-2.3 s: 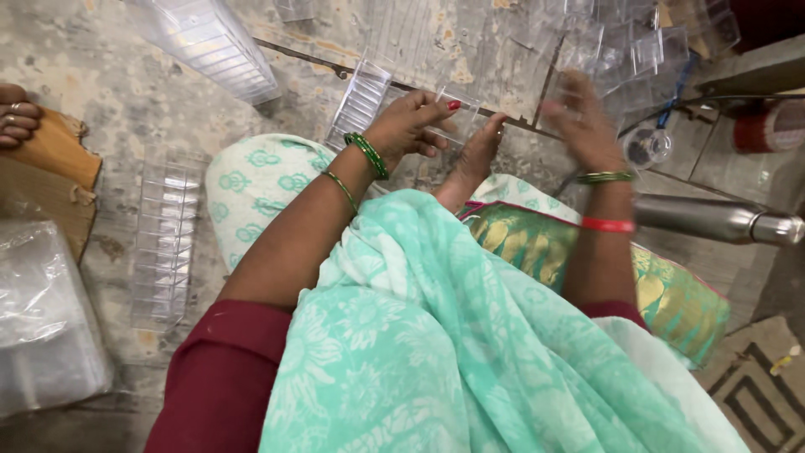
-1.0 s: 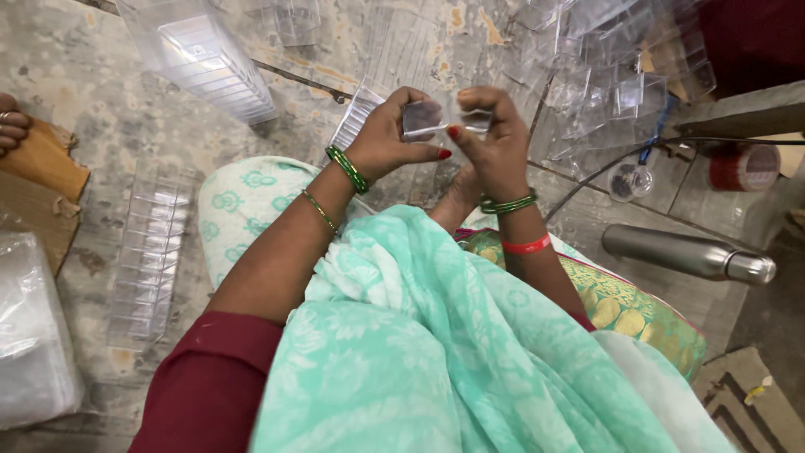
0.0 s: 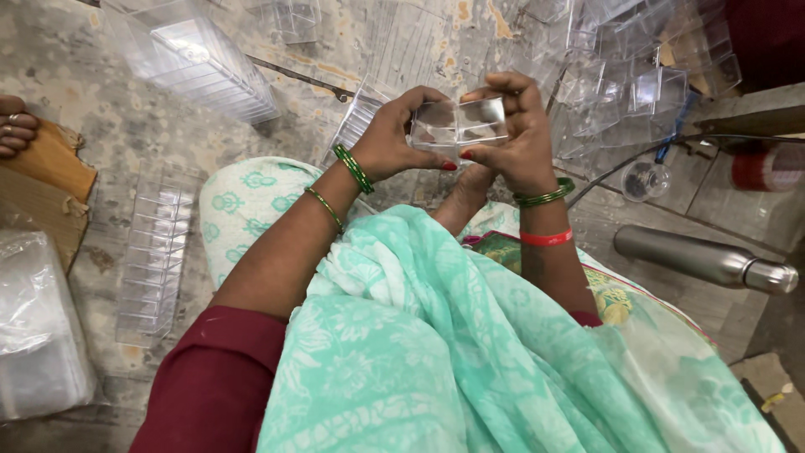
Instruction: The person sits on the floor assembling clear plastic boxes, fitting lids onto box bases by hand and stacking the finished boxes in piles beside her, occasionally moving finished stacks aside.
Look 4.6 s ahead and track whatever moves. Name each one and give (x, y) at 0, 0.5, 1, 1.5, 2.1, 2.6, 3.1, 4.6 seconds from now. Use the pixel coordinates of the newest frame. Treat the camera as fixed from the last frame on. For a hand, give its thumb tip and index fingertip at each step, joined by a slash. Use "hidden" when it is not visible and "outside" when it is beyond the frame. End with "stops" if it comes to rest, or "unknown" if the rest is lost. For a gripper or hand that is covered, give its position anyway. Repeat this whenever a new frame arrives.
stack of clear plastic boxes: (435, 125) (442, 135) (445, 136) (447, 154) (439, 134) (434, 114) (419, 104) (458, 114)
small clear plastic box: hidden hidden hidden hidden hidden hidden (550, 47) (486, 98)
left hand: (447, 167)/(447, 107) (453, 170)/(449, 122) (451, 172)/(444, 126) (446, 182)/(452, 116) (447, 151)/(450, 92) (447, 133)/(437, 70) (440, 121)/(422, 58) (455, 144)/(447, 77)
right hand: (462, 152)/(495, 77) (472, 142)/(482, 106) (462, 135)/(454, 104) (521, 122)/(541, 83) (498, 121)/(529, 99) (558, 88)/(578, 73) (557, 67)/(574, 43) (473, 115)/(479, 69)

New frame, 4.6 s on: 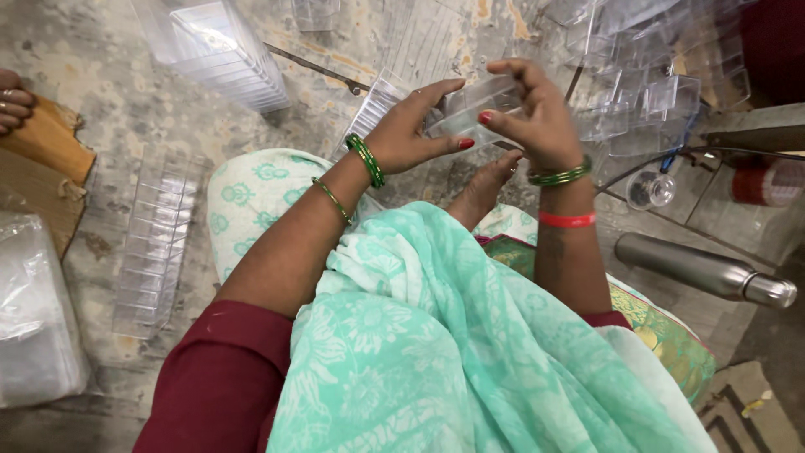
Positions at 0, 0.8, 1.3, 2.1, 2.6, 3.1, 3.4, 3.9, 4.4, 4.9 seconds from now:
stack of clear plastic boxes: (468, 113) (398, 55) (414, 71) (435, 85) (431, 88) (442, 132) (443, 128) (473, 110) (465, 111) (467, 97)
small clear plastic box: hidden hidden (683, 99) (533, 90) (504, 106) (502, 89) (494, 94) hidden hidden hidden
left hand: (464, 143)/(459, 75) (404, 64)/outside (419, 74)/(402, 12) (425, 66)/(434, 30) (425, 74)/(433, 34) (451, 130)/(465, 89) (456, 129)/(463, 81) (466, 142)/(473, 55) (463, 121)/(450, 69) (464, 134)/(468, 46)
right hand: (484, 115)/(492, 69) (422, 203)/(408, 166) (636, 84)/(690, 63) (512, 104)/(529, 83) (492, 118)/(514, 91) (492, 101)/(487, 69) (484, 118)/(477, 77) (477, 145)/(525, 41) (501, 98)/(492, 57) (508, 105)/(478, 61)

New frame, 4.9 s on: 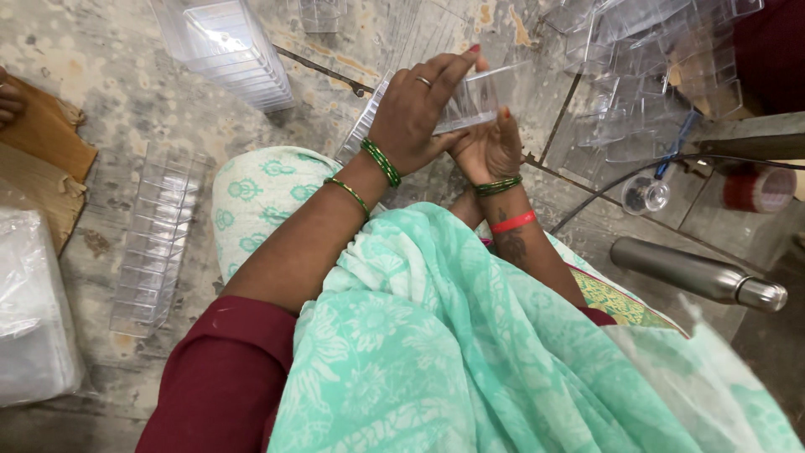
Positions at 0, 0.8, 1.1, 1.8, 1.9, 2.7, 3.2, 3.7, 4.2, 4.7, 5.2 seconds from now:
stack of clear plastic boxes: (468, 101) (545, 86) (613, 116) (604, 112) (573, 96) (550, 44) (547, 57) (525, 60) (515, 57) (572, 57) (575, 59)
row of clear plastic boxes: (365, 120) (381, 104) (391, 102) (395, 103) (397, 99) (452, 87) (457, 93) (457, 93) (454, 92) hidden hidden
left hand: (465, 137)/(470, 51) (374, 140)/(352, 98) (371, 134)/(362, 90) (371, 129)/(366, 88) (377, 126)/(370, 86) (421, 121)/(428, 67) (426, 124)/(435, 68) (429, 125)/(435, 72) (430, 123)/(432, 71) (478, 125)/(461, 58) (484, 132)/(470, 78)
right hand: (508, 109)/(479, 66) (575, 98)/(553, 61) (637, 129)/(592, 61) (631, 120)/(586, 55) (608, 94)/(578, 48) (555, 29)/(599, 29) (538, 53)/(605, 34) (521, 60)/(574, 33) (486, 68)/(536, 36) (490, 111)/(523, 54) (514, 119)/(534, 70)

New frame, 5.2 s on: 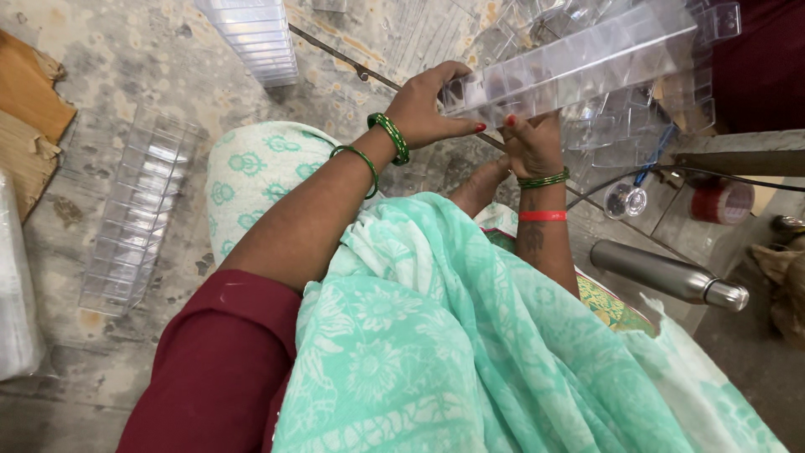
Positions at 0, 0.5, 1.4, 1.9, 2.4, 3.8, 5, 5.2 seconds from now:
stack of clear plastic boxes: (569, 65) (569, 63) (592, 60) (642, 70) (593, 74) (570, 80) (421, 81) (429, 84)
small clear plastic box: (460, 96) (466, 98) (485, 95) (472, 91) (437, 109) hidden hidden hidden
left hand: (478, 129)/(467, 76) (489, 125)/(476, 69) (490, 124)/(478, 68) (469, 123)/(454, 86) (441, 148)/(423, 96) (467, 136)/(458, 78) (452, 87)/(432, 13) (457, 98)/(437, 16)
right hand: (507, 119)/(528, 74) (519, 111)/(527, 69) (533, 102)/(544, 62) (572, 102)/(574, 68) (522, 126)/(539, 84) (509, 118)/(538, 74) (418, 165)/(431, 123) (417, 160)/(435, 129)

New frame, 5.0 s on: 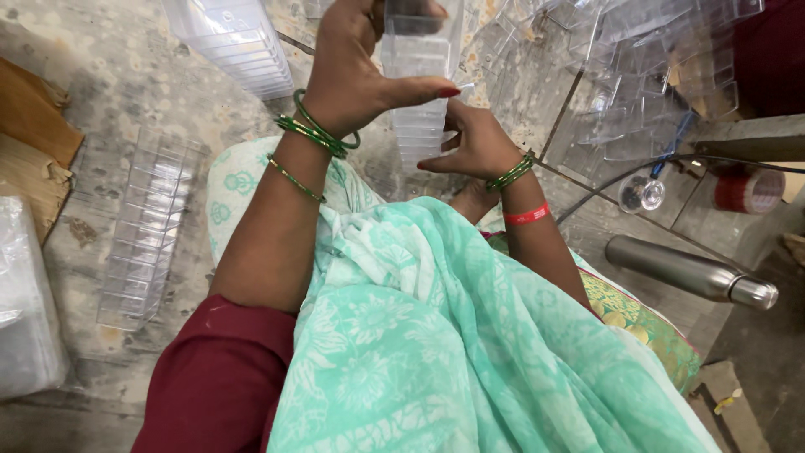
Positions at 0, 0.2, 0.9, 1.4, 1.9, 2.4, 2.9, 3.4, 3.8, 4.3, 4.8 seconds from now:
stack of clear plastic boxes: (421, 82) (430, 84) (435, 84) (429, 87) (428, 85) (429, 90) (428, 91) (432, 90) stops
small clear plastic box: hidden hidden hidden hidden hidden hidden hidden (511, 119) (506, 119) (499, 121) (495, 126)
left hand: (451, 89)/(427, 14) (457, 99)/(432, 16) (463, 120)/(450, 57) (460, 119)/(428, 48) (459, 120)/(429, 49) (454, 126)/(427, 55) (454, 129)/(430, 62) (459, 129)/(434, 62) (457, 129)/(432, 63) (458, 130)/(432, 66) (458, 132)/(436, 50)
right hand: (423, 166)/(435, 123) (422, 160)/(441, 128) (437, 113)/(467, 34) (491, 82)/(525, 68) (488, 103)/(530, 80) (482, 89)/(497, 93) (503, 117)/(531, 81) (499, 121)/(523, 97) (491, 120)/(517, 99) (487, 125)/(509, 111) (488, 128)/(507, 110)

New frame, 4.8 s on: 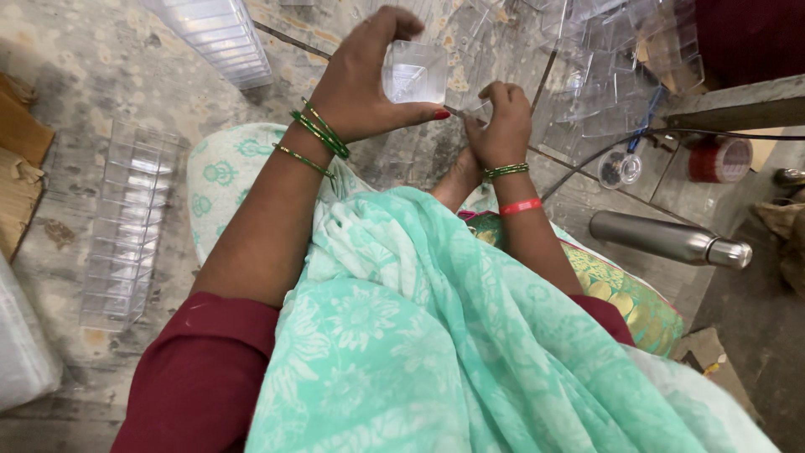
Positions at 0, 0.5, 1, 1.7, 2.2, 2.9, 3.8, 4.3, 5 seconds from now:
stack of clear plastic boxes: (415, 76) (403, 94) stops
small clear plastic box: (475, 113) (526, 133) (486, 159) (422, 157) (446, 153) (454, 153) hidden hidden (460, 152)
small clear plastic box: hidden hidden hidden hidden hidden hidden hidden (575, 12) (494, 146)
left hand: (439, 115)/(412, 33) (506, 172)/(500, 88) (453, 132)/(466, 129) (390, 115)/(407, 114) (428, 122)/(428, 124) (430, 121)/(438, 127) (475, 194)/(472, 180) (481, 214)/(475, 194) (474, 183)/(464, 119)
right hand: (469, 116)/(486, 96) (516, 150)/(550, 123) (462, 186)/(501, 142) (490, 110)/(480, 103) (475, 185)/(502, 130) (468, 181)/(503, 125) (447, 126)/(476, 63) (543, 24)/outside (503, 158)/(496, 125)

